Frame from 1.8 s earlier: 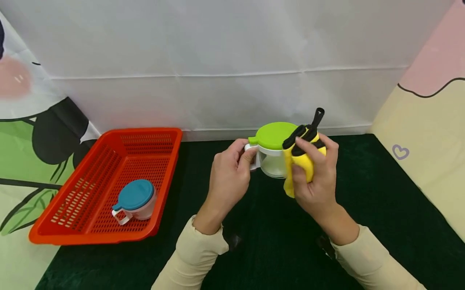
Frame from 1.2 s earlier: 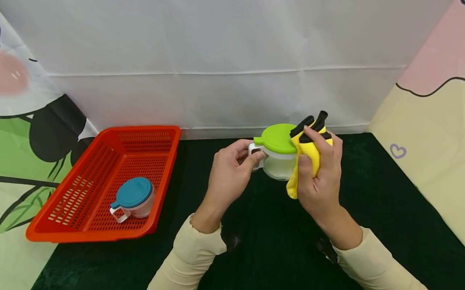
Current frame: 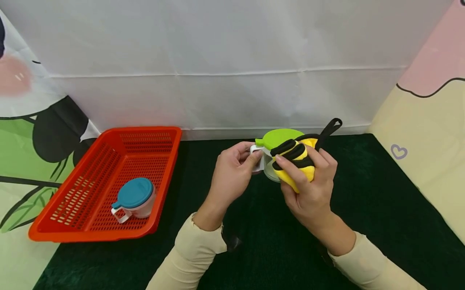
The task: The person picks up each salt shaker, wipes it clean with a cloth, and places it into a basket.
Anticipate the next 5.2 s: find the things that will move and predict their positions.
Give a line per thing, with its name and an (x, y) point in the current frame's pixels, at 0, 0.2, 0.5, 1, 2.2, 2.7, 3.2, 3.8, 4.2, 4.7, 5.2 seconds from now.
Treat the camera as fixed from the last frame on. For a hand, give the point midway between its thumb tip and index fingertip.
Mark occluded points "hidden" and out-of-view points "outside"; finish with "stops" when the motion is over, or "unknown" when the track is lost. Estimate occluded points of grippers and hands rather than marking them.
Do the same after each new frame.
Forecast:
white salt shaker with green lid: (275, 150) (279, 155) (280, 156) (273, 145) (270, 146) (280, 155) (288, 162) (284, 140) (285, 148) (281, 139) (284, 165)
yellow cloth with black trim: (298, 160) (305, 160) (306, 162) (285, 171) (286, 165) (303, 162) (313, 177) (297, 161) (308, 165) (297, 160) (311, 178)
left hand: (256, 151) (255, 153) (254, 157) (247, 150) (250, 154) (255, 158) (255, 165) (262, 153) (258, 156) (259, 154) (255, 168)
right hand: (278, 164) (291, 151) (301, 136) (266, 175) (265, 171) (291, 150) (311, 137) (278, 164) (307, 141) (277, 161) (303, 144)

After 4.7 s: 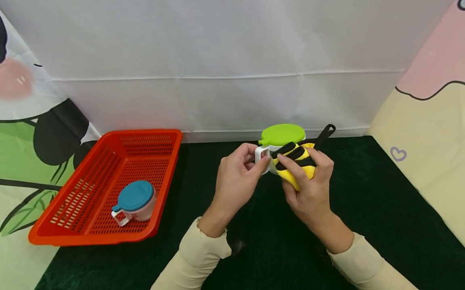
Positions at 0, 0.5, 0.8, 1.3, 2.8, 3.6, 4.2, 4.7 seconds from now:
white salt shaker with green lid: (280, 142) (284, 167) (291, 171) (291, 181) (297, 205) (296, 220) (291, 186) (289, 164)
yellow cloth with black trim: (296, 162) (311, 181) (321, 178) (326, 182) (335, 208) (332, 199) (325, 189) (320, 166)
left hand: (259, 157) (255, 170) (257, 179) (257, 182) (261, 193) (264, 200) (257, 182) (261, 169)
right hand: (277, 164) (303, 146) (303, 140) (301, 147) (289, 177) (291, 183) (295, 153) (311, 153)

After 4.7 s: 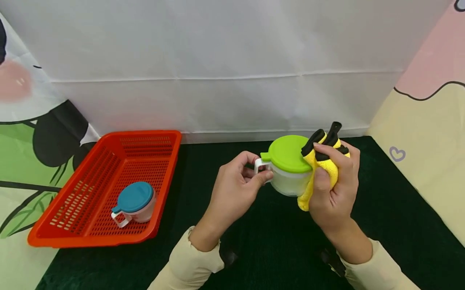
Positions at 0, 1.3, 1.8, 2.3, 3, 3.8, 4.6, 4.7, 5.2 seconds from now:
white salt shaker with green lid: (289, 165) (293, 170) (292, 166) (293, 173) (290, 177) (288, 179) (280, 175) (286, 178) (281, 180)
yellow cloth with black trim: (320, 167) (323, 174) (322, 167) (324, 169) (317, 173) (313, 170) (308, 173) (315, 171) (304, 179)
left hand: (261, 170) (265, 182) (263, 176) (265, 181) (264, 182) (262, 180) stops
right hand: (311, 154) (310, 137) (304, 149) (298, 155) (292, 168) (285, 163) (281, 168) (285, 159) (279, 171)

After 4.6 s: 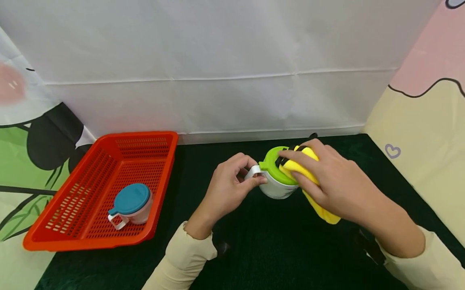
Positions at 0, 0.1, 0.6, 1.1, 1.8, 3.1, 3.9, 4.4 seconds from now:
white salt shaker with green lid: (278, 174) (283, 177) (278, 179) (275, 182) (278, 177) (272, 170) (267, 162) (212, 141)
yellow cloth with black trim: (304, 172) (311, 169) (301, 177) (296, 179) (302, 173) (299, 177) (314, 183) (318, 188)
left hand: (255, 176) (256, 178) (258, 178) (258, 179) (257, 177) (251, 170) (237, 162) (180, 134)
right hand: (278, 166) (282, 158) (276, 170) (272, 177) (277, 166) (277, 178) (290, 161) (295, 164)

